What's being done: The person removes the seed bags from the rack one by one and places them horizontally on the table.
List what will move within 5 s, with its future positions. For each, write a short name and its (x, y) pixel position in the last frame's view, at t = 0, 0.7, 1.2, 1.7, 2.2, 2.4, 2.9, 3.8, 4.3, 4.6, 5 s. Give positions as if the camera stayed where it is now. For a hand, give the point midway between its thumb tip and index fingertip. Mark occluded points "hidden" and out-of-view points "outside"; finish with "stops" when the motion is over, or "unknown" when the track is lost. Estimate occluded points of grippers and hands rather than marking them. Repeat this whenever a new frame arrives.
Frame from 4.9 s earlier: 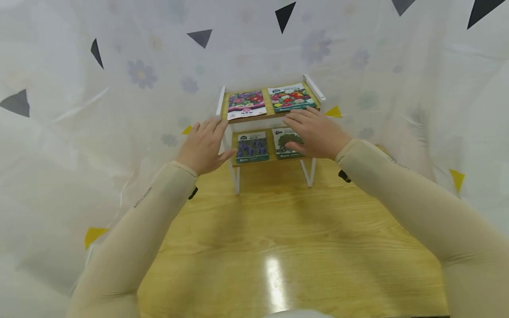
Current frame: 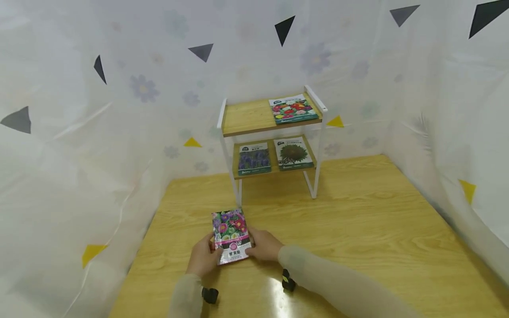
left hand: (220, 239) (214, 240) (212, 241) (211, 241) (210, 242) (211, 242) (210, 242) (213, 214) (235, 185) (251, 165) (274, 135)
right hand: (247, 238) (238, 242) (237, 240) (237, 240) (236, 240) (237, 240) (238, 239) (274, 208) (309, 174) (318, 160) (324, 133)

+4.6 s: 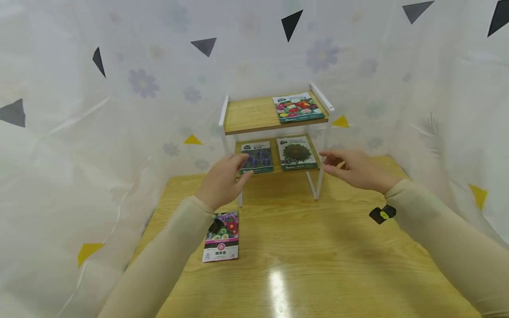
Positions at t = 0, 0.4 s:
left hand: (254, 165) (279, 135)
right hand: (324, 162) (331, 133)

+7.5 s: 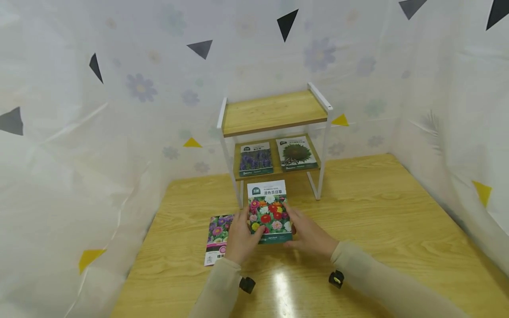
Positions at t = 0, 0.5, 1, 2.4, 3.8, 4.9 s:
green seed packet with multicolored zinnias: (269, 212) (267, 217) (266, 226) (263, 232) stops
left hand: (260, 215) (258, 218) (258, 228) (258, 243) (255, 228) (264, 180)
right hand: (286, 224) (284, 227) (282, 235) (276, 245) (281, 232) (271, 176)

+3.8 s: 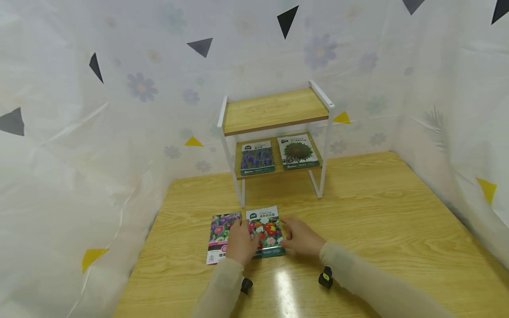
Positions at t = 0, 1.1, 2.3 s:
left hand: (257, 227) (265, 179) (260, 166)
right hand: (283, 231) (272, 175) (265, 167)

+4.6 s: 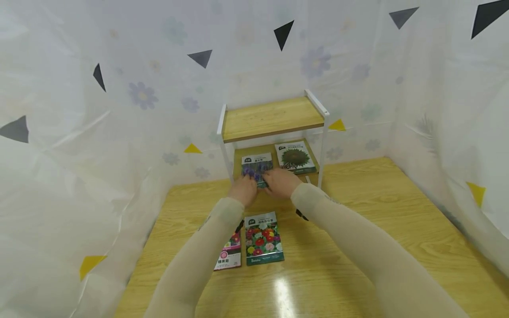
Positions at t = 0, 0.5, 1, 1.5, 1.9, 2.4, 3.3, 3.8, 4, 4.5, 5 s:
purple lavender seed packet: (257, 170) (258, 174) (259, 178) (260, 183) (260, 186) (262, 195) (279, 215) (296, 226) (300, 230) stops
left hand: (259, 188) (258, 191) (261, 193) (261, 197) (260, 203) (262, 211) (278, 233) (294, 241) (298, 245) (300, 248) (297, 255)
right hand: (266, 184) (267, 188) (268, 193) (272, 197) (275, 201) (279, 209) (300, 230) (314, 240) (318, 243) (319, 245) (318, 248)

